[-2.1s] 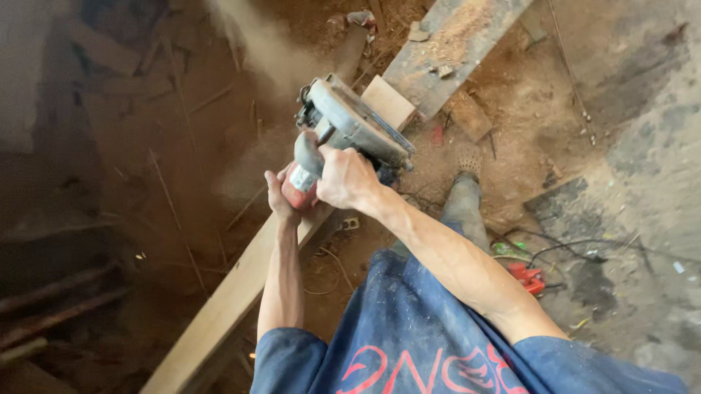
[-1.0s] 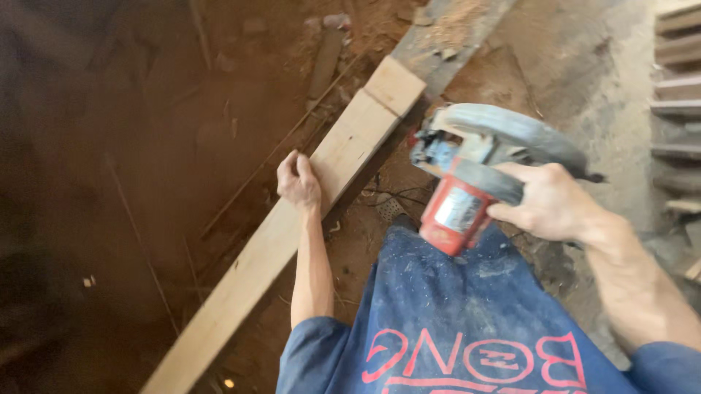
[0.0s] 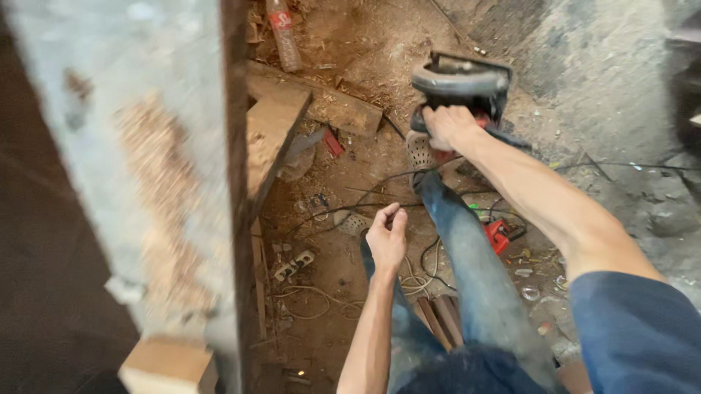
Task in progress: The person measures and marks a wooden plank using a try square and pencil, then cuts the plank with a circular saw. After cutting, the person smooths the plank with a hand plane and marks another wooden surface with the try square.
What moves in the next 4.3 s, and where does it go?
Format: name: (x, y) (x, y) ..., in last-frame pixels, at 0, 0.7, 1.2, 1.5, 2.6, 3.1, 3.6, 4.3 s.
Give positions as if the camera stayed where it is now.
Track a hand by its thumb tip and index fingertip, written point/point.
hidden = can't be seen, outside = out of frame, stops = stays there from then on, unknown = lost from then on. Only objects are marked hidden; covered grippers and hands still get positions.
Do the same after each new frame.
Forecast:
red and grey circular saw: (463, 93) (398, 89) stops
long pale wooden plank: (166, 372) (166, 372) (166, 372) (166, 372) (166, 372) (288, 379) outside (214, 389)
left hand: (401, 212)/(397, 206) (403, 182)/(402, 179) (346, 261)/(354, 252) (287, 350)/(287, 333) outside/(270, 383) outside outside outside
right hand: (437, 134)/(434, 117) (401, 147)/(400, 138) (322, 254)/(320, 226) (218, 333)/(188, 309) outside/(145, 391) outside outside (327, 380)/(306, 348)

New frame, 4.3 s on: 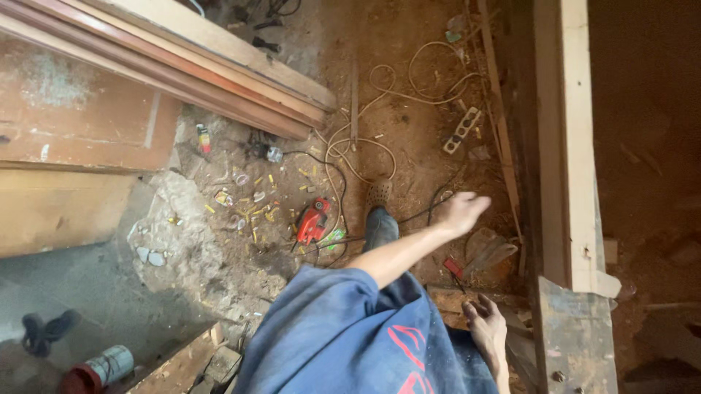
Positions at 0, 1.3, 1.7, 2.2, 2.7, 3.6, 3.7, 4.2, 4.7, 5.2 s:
long pale wooden plank: (570, 109) (570, 109) (517, 27) (505, 34) (489, 38) outside stops
left hand: (487, 200)/(472, 195) (402, 96)/(400, 97) (573, 89)/(550, 74) (564, 126)/(544, 81) (569, 113)/(531, 89) (336, 142)/(336, 143) (336, 130)/(337, 133) (318, 31)/(323, 43) outside/(307, 3) outside
right hand: (466, 304)/(481, 295) (467, 78)/(485, 68) (579, 121)/(615, 108) (566, 192)/(592, 168) (552, 187)/(581, 165) (435, 141)/(453, 129) (442, 122)/(460, 112) outside outside outside

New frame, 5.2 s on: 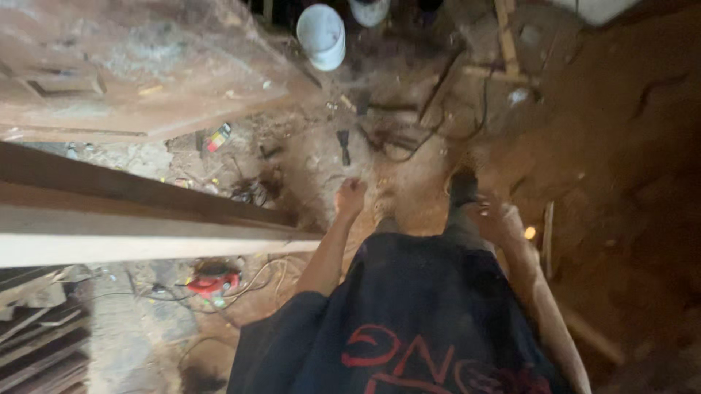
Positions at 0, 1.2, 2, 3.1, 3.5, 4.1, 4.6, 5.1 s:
wooden marking gauge: hidden hidden hidden hidden hidden (346, 274) outside outside
left hand: (366, 180)/(360, 177) (516, 230)/(514, 237) (503, 278)/(499, 279) (325, 212)/(327, 212) (332, 207)/(334, 206) (354, 263)/(337, 271) outside outside
right hand: (475, 206)/(480, 192) (517, 99)/(507, 92) (428, 150)/(424, 148) (284, 187)/(283, 182) (293, 184)/(295, 180) (347, 256)/(347, 252) outside outside

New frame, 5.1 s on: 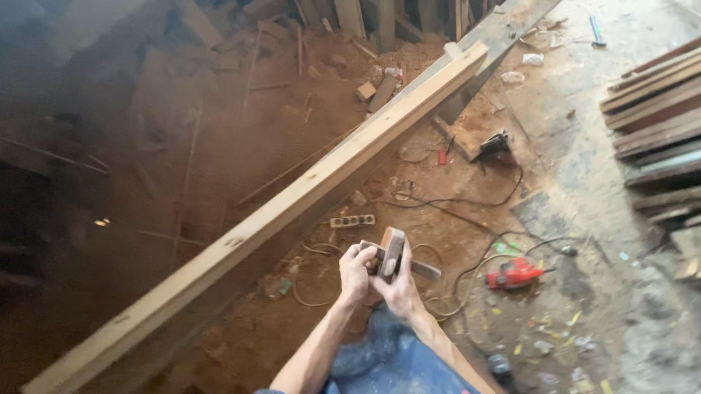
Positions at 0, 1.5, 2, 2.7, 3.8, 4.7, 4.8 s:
long pale wooden plank: (274, 213) (365, 162) (295, 247) stops
wooden marking gauge: (391, 253) (453, 12) (447, 22) (392, 93) (387, 54) (321, 150) (299, 164)
left hand: (372, 247)/(372, 248) (422, 94)/(411, 126) (435, 90)/(423, 110) (405, 122)/(392, 135) (401, 126)/(389, 139) (353, 168)/(340, 178) (349, 170)/(337, 182)
right hand: (373, 278)/(403, 237) outside/(442, 27) (459, 0)/(437, 37) (402, 91)/(384, 95) (401, 54)/(380, 60) (334, 152)/(309, 154) (313, 166)/(289, 169)

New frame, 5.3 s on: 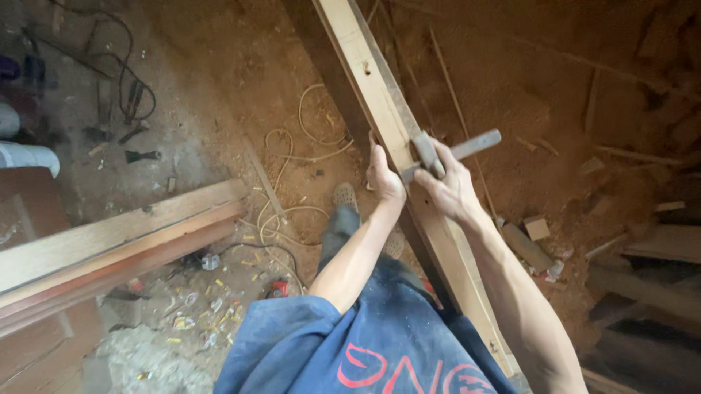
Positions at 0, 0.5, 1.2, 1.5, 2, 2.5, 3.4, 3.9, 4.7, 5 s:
long pale wooden plank: (389, 120) (389, 120) (389, 120) (389, 120) (389, 120) (389, 120) (389, 120) (389, 120) (432, 241) (381, 218)
wooden marking gauge: (429, 155) outside outside outside outside (399, 103) (442, 201) (511, 342) outside (515, 348)
left hand: (375, 147)/(376, 130) (318, 28)/(322, 17) outside outside outside (376, 145)/(368, 130) (397, 202)/(391, 182) (421, 252)/(413, 228) (475, 287)/(422, 259) (430, 300)/(378, 268)
right hand: (417, 171)/(428, 132) outside outside outside outside (389, 122)/(402, 85) (429, 210)/(441, 187) (496, 351)/(511, 318) outside/(549, 376) (503, 359)/(519, 330)

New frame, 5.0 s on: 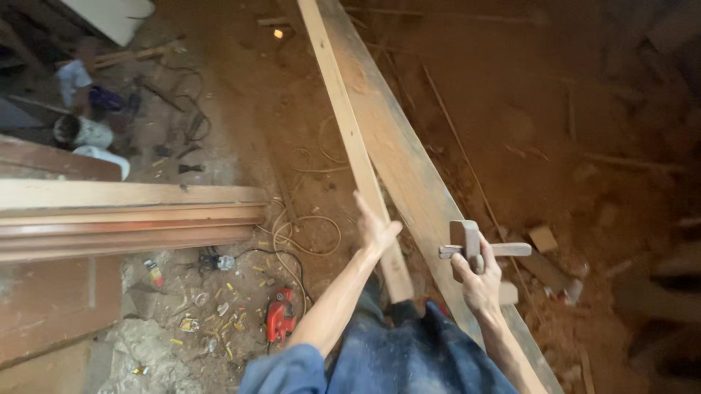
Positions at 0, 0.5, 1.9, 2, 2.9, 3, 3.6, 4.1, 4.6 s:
long pale wooden plank: (353, 142) (295, 104) (364, 79) (357, 79) (352, 78) (352, 83) (366, 75) (399, 134) (399, 134)
wooden marking gauge: (468, 247) (391, 185) (444, 123) (448, 136) (468, 185) (473, 195) (475, 232) (365, 278) (353, 344)
left hand: (398, 226)/(353, 196) (269, 217)/(251, 193) (406, 151)/(423, 126) (388, 162)/(412, 138) (411, 130)/(367, 108) (415, 146)/(369, 120) (428, 146)/(385, 116) (368, 205)/(365, 187) (379, 313)/(378, 305)
right hand: (456, 256)/(472, 233) (381, 210)/(388, 169) (426, 137)/(462, 117) (431, 153)/(465, 135) (440, 184)/(480, 181) (442, 200)/(476, 193) (448, 228)/(454, 219) (348, 276)/(375, 287) (348, 339)/(352, 351)

